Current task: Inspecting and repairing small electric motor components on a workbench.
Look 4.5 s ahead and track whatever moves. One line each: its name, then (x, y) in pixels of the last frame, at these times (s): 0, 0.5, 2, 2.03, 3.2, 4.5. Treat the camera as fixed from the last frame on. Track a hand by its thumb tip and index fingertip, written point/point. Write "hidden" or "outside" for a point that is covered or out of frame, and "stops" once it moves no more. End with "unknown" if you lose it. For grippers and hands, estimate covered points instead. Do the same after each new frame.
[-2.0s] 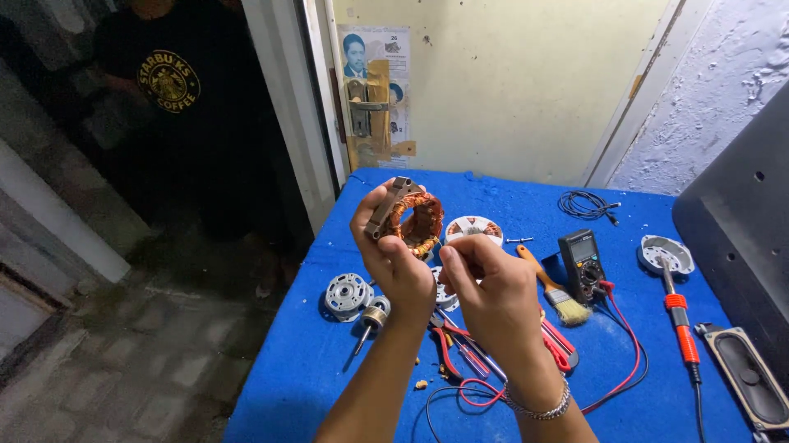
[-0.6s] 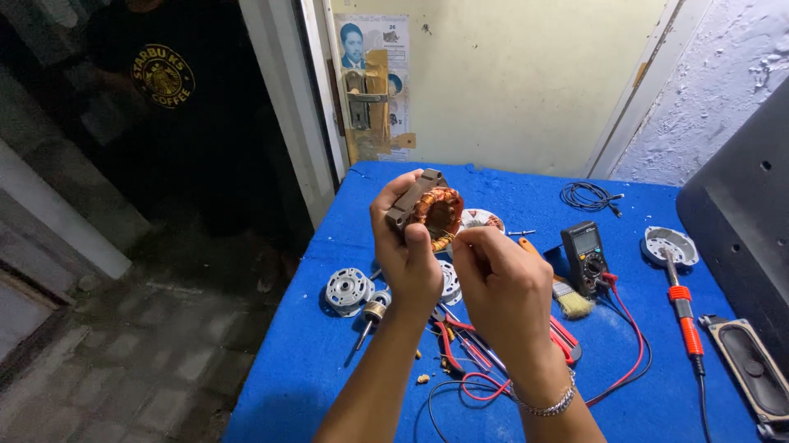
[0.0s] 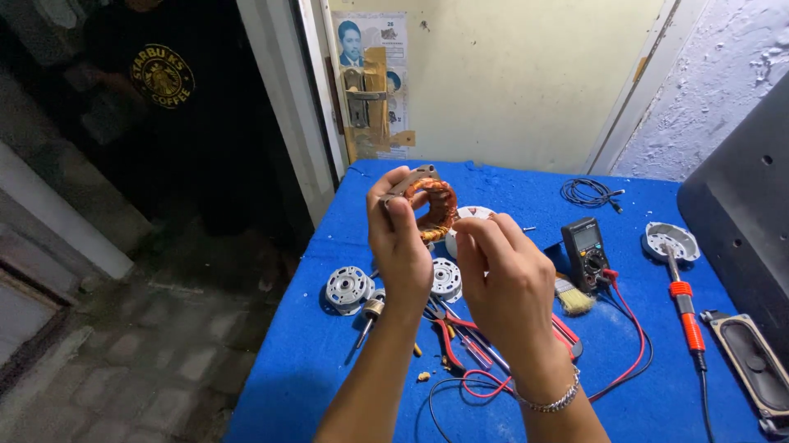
copper-wound motor stator: (424, 204) (441, 211) (410, 205) (411, 205) (365, 197) (400, 206)
thin lacing thread: (452, 221) (449, 234) (435, 239) (435, 238) (420, 241) (429, 244)
left hand: (393, 199)/(400, 173) (411, 192)/(426, 177) (361, 203)/(381, 179) (362, 203)/(383, 179) (324, 183)/(344, 176) (368, 213)/(380, 176)
right hand: (468, 231)/(456, 227) (460, 230)/(457, 236) (436, 228)/(432, 228) (438, 230)/(433, 232) (481, 234)/(462, 209) (430, 256)/(432, 261)

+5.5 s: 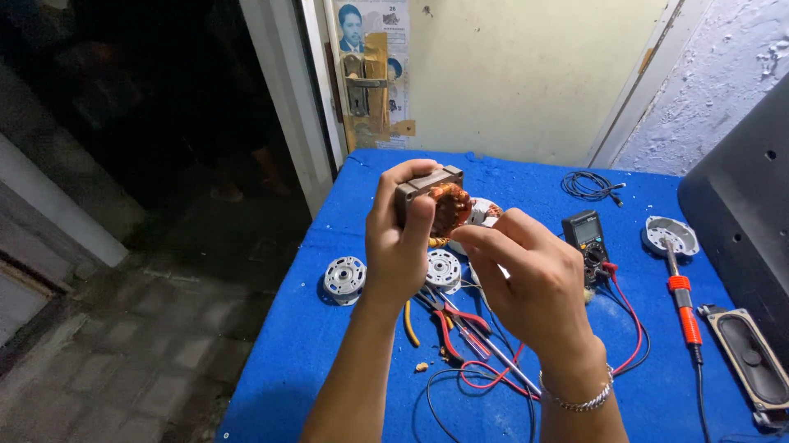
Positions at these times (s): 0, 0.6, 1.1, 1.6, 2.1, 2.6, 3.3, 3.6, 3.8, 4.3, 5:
copper-wound motor stator: (435, 204) (461, 216) (434, 204) (460, 221) (455, 212) (421, 200) (421, 201) (423, 202) (421, 202) (426, 205) (432, 203)
thin lacing thread: (449, 239) (459, 232) (467, 227) (463, 236) (478, 229) (455, 223) (454, 225) (457, 220) (457, 219) (459, 219) (465, 202)
left hand: (425, 202)/(433, 170) (462, 203)/(465, 188) (390, 177)/(423, 170) (436, 183)/(460, 194) (424, 182)/(450, 182) (376, 201)/(395, 172) (381, 203)/(393, 173) (382, 203)/(395, 174) (380, 203)/(391, 173) (415, 229)/(394, 181) (416, 208)/(409, 175)
right hand: (469, 238)/(458, 234) (469, 245)/(453, 245) (473, 231)/(466, 208) (476, 230)/(469, 236) (470, 234)/(463, 210) (449, 230)/(456, 234) (450, 231)/(460, 234) (447, 233)/(461, 241) (458, 233)/(458, 233) (460, 233)/(460, 234) (474, 224)/(472, 238)

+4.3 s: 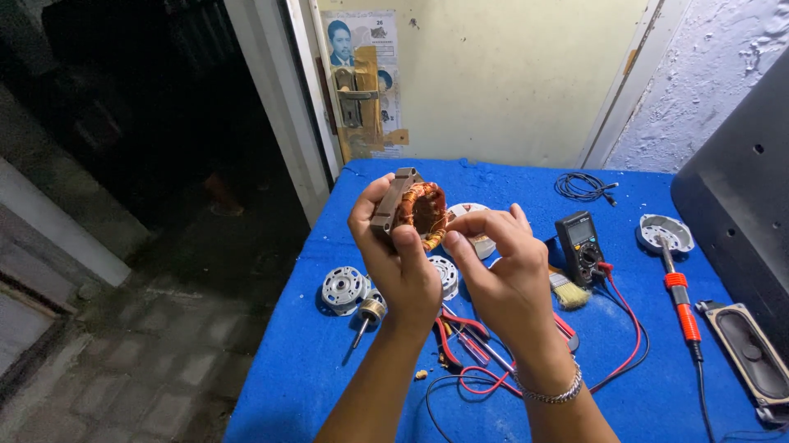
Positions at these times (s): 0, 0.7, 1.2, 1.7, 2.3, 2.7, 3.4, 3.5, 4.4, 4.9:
copper-wound motor stator: (413, 212) (419, 209) (414, 210) (399, 203) (388, 202) (384, 200) (352, 196) (355, 198) (346, 198) (345, 198)
thin lacing thread: (448, 224) (451, 207) (448, 218) (444, 200) (430, 229) (428, 241) (405, 242) (411, 250) (417, 256) (428, 269)
left hand: (401, 235)/(382, 189) (403, 215)/(397, 183) (393, 214)/(387, 181) (368, 199)/(371, 179) (361, 192)/(367, 178) (355, 191)/(364, 180) (325, 189)/(331, 180) (323, 188)/(334, 179) (312, 190)/(325, 184) (313, 189)/(326, 184)
right hand: (449, 237)/(449, 238) (461, 228)/(460, 241) (441, 247)/(453, 251) (428, 260)/(448, 243) (438, 272)/(442, 266) (438, 282)/(443, 272) (458, 300)/(458, 289) (454, 308)/(454, 294) (485, 325)/(469, 293) (533, 354)/(504, 310)

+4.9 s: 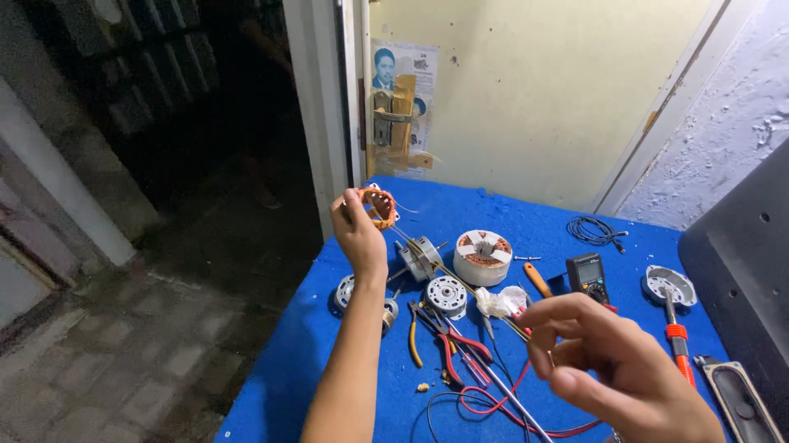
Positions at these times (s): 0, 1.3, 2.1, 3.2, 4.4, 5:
copper-wound motor stator: (375, 208) (315, 243) (301, 248) (419, 201) (471, 240) (449, 209)
thin lacing thread: (454, 278) (454, 319) (468, 314) (454, 230) hidden (467, 225)
left hand: (348, 195)/(358, 192) (287, 220)/(304, 228) (267, 230)/(291, 237) (379, 194)/(375, 162) (467, 201)/(479, 217) (420, 190)/(441, 195)
right hand: (544, 366)/(518, 325) (665, 419)/(625, 368) (683, 375)/(675, 347) (450, 257)/(445, 243) (474, 248)/(473, 251) (460, 234)/(471, 232)

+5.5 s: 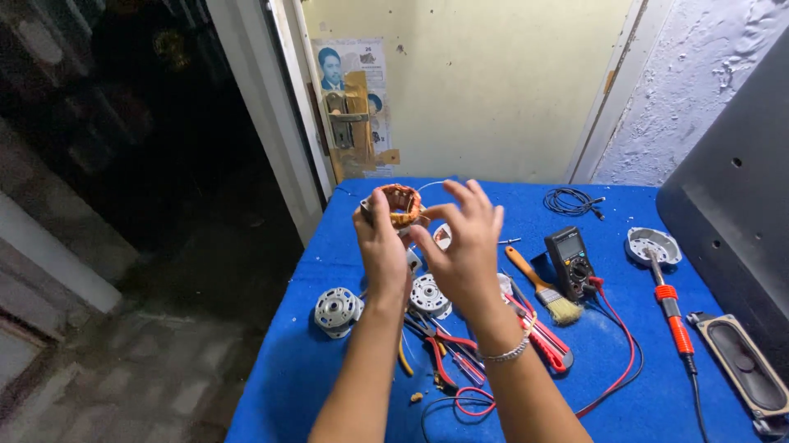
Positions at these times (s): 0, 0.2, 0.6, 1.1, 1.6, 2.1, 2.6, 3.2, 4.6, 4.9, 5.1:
copper-wound motor stator: (396, 207) (376, 205) (313, 217) (291, 217) (374, 204) (414, 246) (410, 225) (383, 207) (310, 219) (304, 214) (312, 202)
thin lacing thread: (429, 203) (424, 213) (430, 229) (573, 248) (400, 232) (418, 260) (421, 234) (422, 212) (505, 242) (525, 282) (344, 237)
left hand: (378, 189)/(382, 198) (354, 186)/(365, 194) (285, 209)/(297, 214) (260, 216)/(271, 217) (363, 197)/(356, 176) (408, 210)/(420, 224) (391, 193)/(413, 198) (355, 198)/(361, 188) (280, 207)/(290, 216) (278, 203)/(285, 208) (283, 203)/(288, 192)
right hand: (411, 227)/(423, 224) (446, 230)/(450, 249) (590, 278)/(570, 266) (691, 234)/(674, 231) (384, 273)/(397, 225) (436, 248)/(431, 246) (427, 234)/(428, 221) (414, 250)/(421, 245) (678, 266)/(669, 247) (644, 263)/(632, 247) (566, 253)/(559, 241)

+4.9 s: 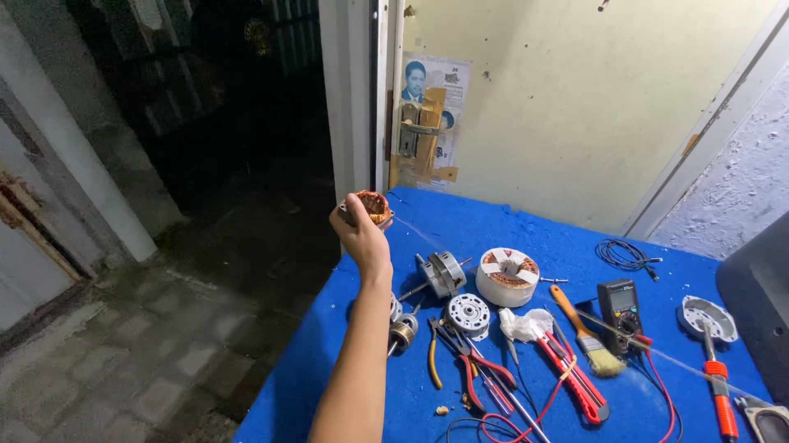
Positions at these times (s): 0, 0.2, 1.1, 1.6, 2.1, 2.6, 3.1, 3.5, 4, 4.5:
copper-wound motor stator: (369, 210) (385, 200) (466, 238) (468, 238) (499, 241) (465, 223) (465, 222) (448, 215) (454, 218) (466, 218)
thin lacing thread: (592, 320) (407, 239) (483, 263) (494, 264) (504, 268) (481, 252) (481, 251) (469, 248) (482, 258) (478, 255)
left hand: (349, 195)/(351, 201) (360, 196)/(364, 187) (452, 293)/(438, 220) (460, 293)/(439, 219) (496, 285)/(478, 219) (419, 217)/(447, 200) (421, 213)/(446, 200) (407, 208)/(428, 196) (416, 209)/(435, 197) (427, 202)/(440, 190)
right hand: (732, 327)/(719, 309) (647, 300)/(640, 286) (490, 278)/(488, 280) (507, 272)/(509, 280) (512, 271)/(512, 278) (494, 256)/(496, 258) (484, 258)/(487, 258) (485, 257)/(489, 252) (502, 258)/(505, 260) (475, 266)/(488, 278)

